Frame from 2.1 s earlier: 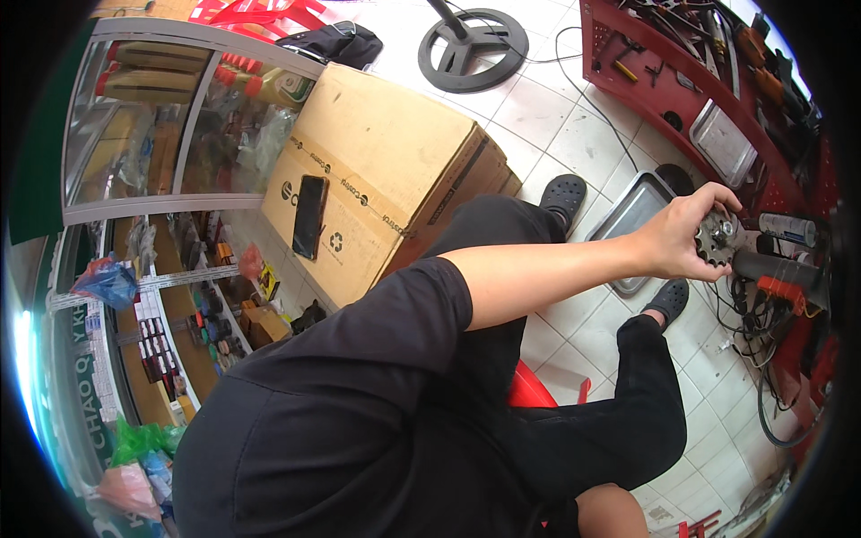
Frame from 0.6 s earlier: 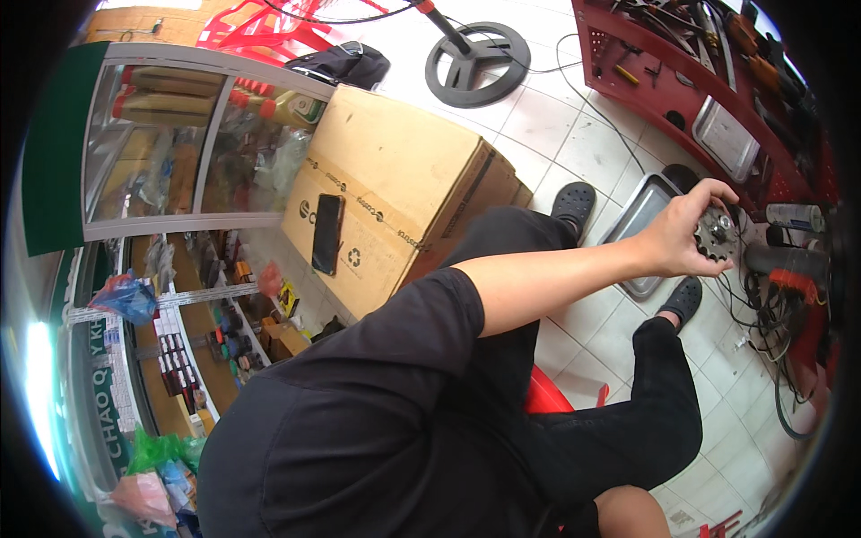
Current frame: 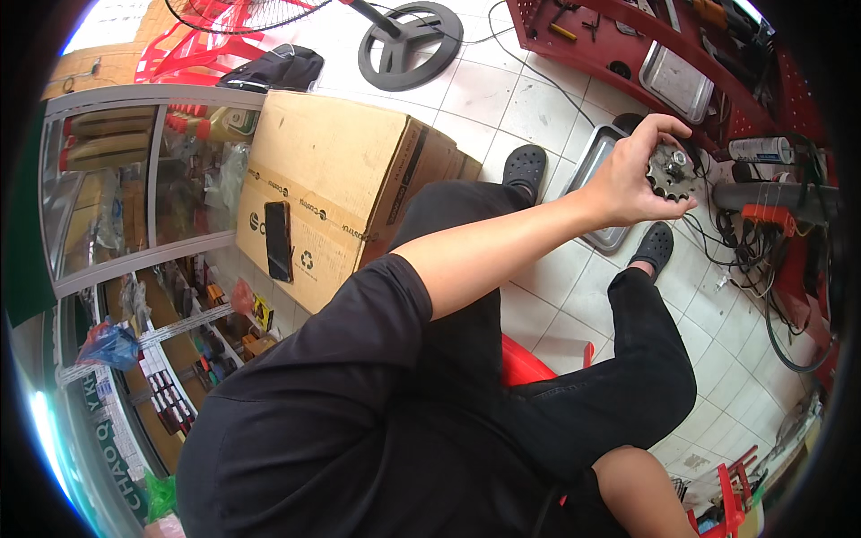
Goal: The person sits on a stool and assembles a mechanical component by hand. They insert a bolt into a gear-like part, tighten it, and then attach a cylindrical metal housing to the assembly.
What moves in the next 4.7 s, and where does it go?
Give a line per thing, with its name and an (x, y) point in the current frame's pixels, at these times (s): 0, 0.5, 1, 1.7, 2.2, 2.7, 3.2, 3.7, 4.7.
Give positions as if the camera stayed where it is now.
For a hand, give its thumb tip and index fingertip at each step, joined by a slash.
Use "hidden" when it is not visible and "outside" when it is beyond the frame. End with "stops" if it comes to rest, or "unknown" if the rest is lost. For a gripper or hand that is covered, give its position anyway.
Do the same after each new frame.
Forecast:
metal cage assembly with sprocket and shaft: (671, 171) (675, 181) (669, 200) (665, 194) (662, 205) (669, 226) (668, 230) (670, 232) (664, 220)
left hand: (689, 208)/(684, 132) (684, 216)/(688, 142) (677, 233)/(692, 162) (678, 188)/(673, 152) (684, 198)/(684, 174) (692, 226)/(686, 202) (693, 237)/(694, 207) (687, 227)/(694, 213) (686, 225)/(693, 210)

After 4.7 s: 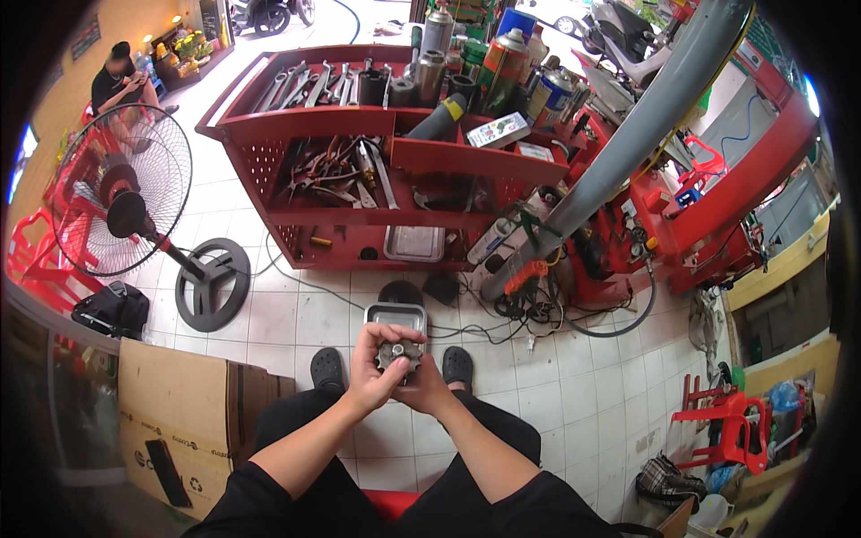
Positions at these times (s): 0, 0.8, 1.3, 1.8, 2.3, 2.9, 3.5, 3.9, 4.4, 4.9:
metal cage assembly with sprocket and shaft: (398, 359) (400, 358) (406, 361) (406, 362) (403, 360) (402, 358) (407, 357) (400, 345) (384, 330) (397, 330)
left hand: (399, 357)/(405, 344) (401, 357)/(406, 337) (399, 357)/(402, 332) (396, 355)/(407, 333) (405, 358)/(407, 334) (407, 355)/(407, 335) (390, 315)/(398, 318) (377, 303)/(398, 309) (345, 299)/(363, 291) (355, 299)/(381, 290)
right hand: (379, 385)/(385, 356) (380, 386)/(384, 355) (381, 383)/(386, 355) (379, 380)/(385, 356) (381, 379)/(384, 356) (383, 380)/(387, 352) (389, 368)/(406, 340) (405, 353)/(404, 339) (432, 316)/(410, 324) (456, 305)/(425, 322)

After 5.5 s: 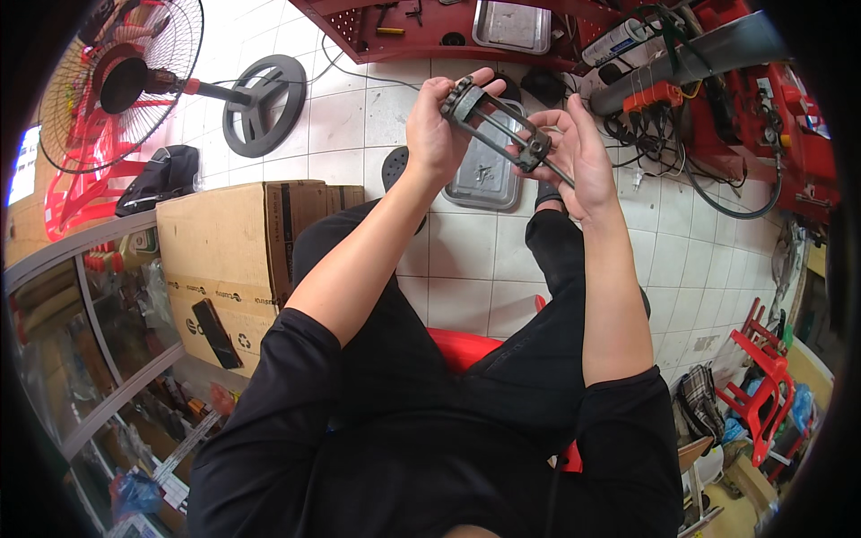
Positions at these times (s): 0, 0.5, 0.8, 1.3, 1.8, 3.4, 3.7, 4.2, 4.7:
metal cage assembly with sprocket and shaft: (495, 125) (486, 126) (497, 165) (494, 162) (501, 156) (511, 141) (476, 109) (466, 121) (450, 148)
left hand: (440, 79)/(462, 79) (441, 75)/(462, 76) (478, 87)/(500, 103) (487, 92)/(513, 108) (466, 71)/(508, 88) (482, 87)/(534, 119) (437, 70)/(500, 90) (428, 90)/(480, 101) (421, 121)/(470, 135)
right hand: (575, 96)/(531, 122) (507, 151)/(502, 135) (489, 140)/(480, 160) (483, 139)/(471, 147) (471, 157)/(489, 129) (522, 116)/(514, 135) (566, 95)/(557, 105) (489, 172)/(495, 163) (478, 180)/(479, 165)

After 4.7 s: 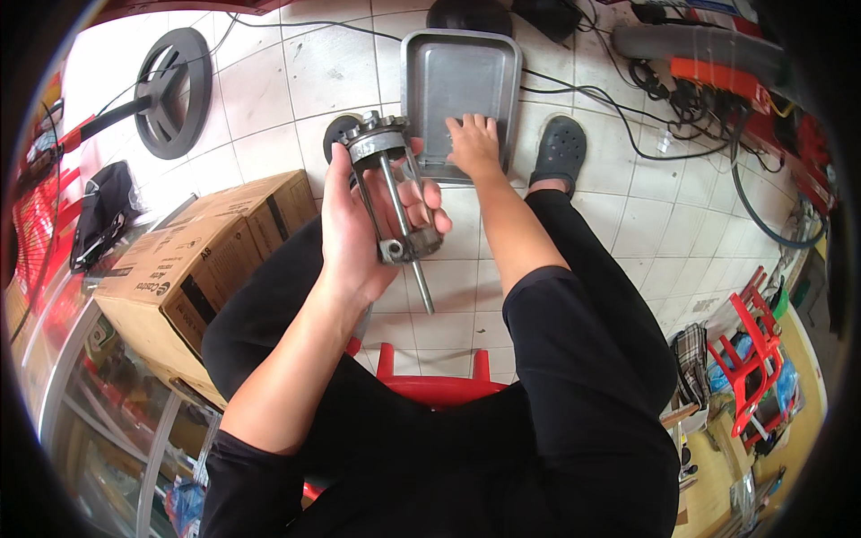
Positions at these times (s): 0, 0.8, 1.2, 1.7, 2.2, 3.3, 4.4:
metal cage assembly with sprocket and shaft: (390, 186) (350, 153) (357, 154) (309, 122) (351, 143) (390, 134) (420, 180)
steel bolt: hidden (451, 136) (451, 136) (451, 136) (451, 136) hidden (505, 391)
bunch of steel bolts: hidden (482, 106) (545, 128) (472, 145) hidden hidden (583, 393)
left hand: (328, 145)/(424, 147) (287, 124)/(379, 100) (268, 126)/(367, 102) (271, 91)/(295, 95) (289, 111)/(380, 101) (306, 93)/(417, 91) (306, 123)/(462, 140)
right hand: (451, 143)/(451, 123) (486, 96)/(472, 103) (564, 74)/(508, 104) (471, 121)/(466, 141) (463, 124)/(471, 130) (419, 151)/(426, 148) (507, 368)/(534, 349)

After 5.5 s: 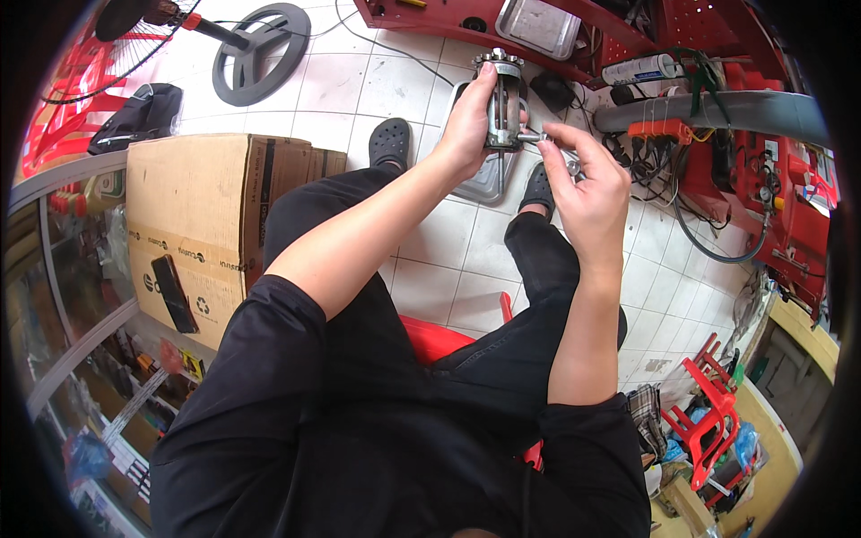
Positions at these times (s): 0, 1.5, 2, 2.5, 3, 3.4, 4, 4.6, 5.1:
steel bolt: (531, 137) (538, 154) (536, 151) (536, 153) (537, 154) (536, 152) (534, 153) (523, 154) (518, 157)
bunch of steel bolts: (572, 167) (576, 180) (572, 182) (568, 187) (570, 185) (570, 188) (568, 187) (561, 184) (548, 189)
left hand: (484, 64)/(512, 83) (499, 70)/(522, 96) (492, 67)/(519, 88) (492, 68)/(520, 89) (496, 68)/(522, 94) (495, 68)/(521, 93) (495, 68)/(521, 93) (492, 69)/(526, 95) (495, 69)/(531, 96)
right hand: (544, 145)/(553, 132) (545, 164)/(561, 153) (542, 165)/(560, 155) (536, 167)/(554, 156) (541, 168)/(556, 154) (535, 168)/(555, 161) (535, 171)/(553, 155) (534, 172)/(539, 151) (511, 177)/(525, 150)

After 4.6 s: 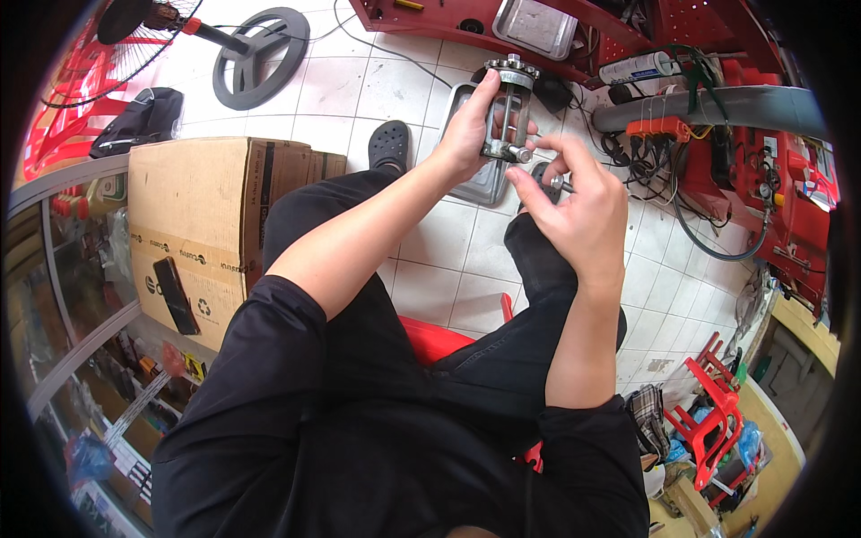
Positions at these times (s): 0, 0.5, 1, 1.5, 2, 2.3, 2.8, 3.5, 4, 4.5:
steel bolt: (518, 153) (513, 157) (511, 159) (512, 159) (516, 160) (516, 160) (521, 155) (543, 146) (528, 144) (514, 150)
left hand: (488, 70)/(522, 95) (490, 70)/(527, 96) (488, 72)/(529, 91) (492, 72)/(533, 89) (490, 71)/(531, 86) (491, 73)/(531, 94) (488, 69)/(525, 94) (493, 68)/(509, 77) (479, 66)/(521, 81) (481, 71)/(528, 90)
right hand: (529, 172)/(534, 150) (506, 176)/(521, 150) (513, 178)/(519, 146) (511, 176)/(521, 151) (508, 176)/(520, 154) (514, 175)/(528, 155) (521, 170)/(530, 154) (540, 150)/(552, 143) (531, 162)/(540, 138) (521, 167)/(523, 138)

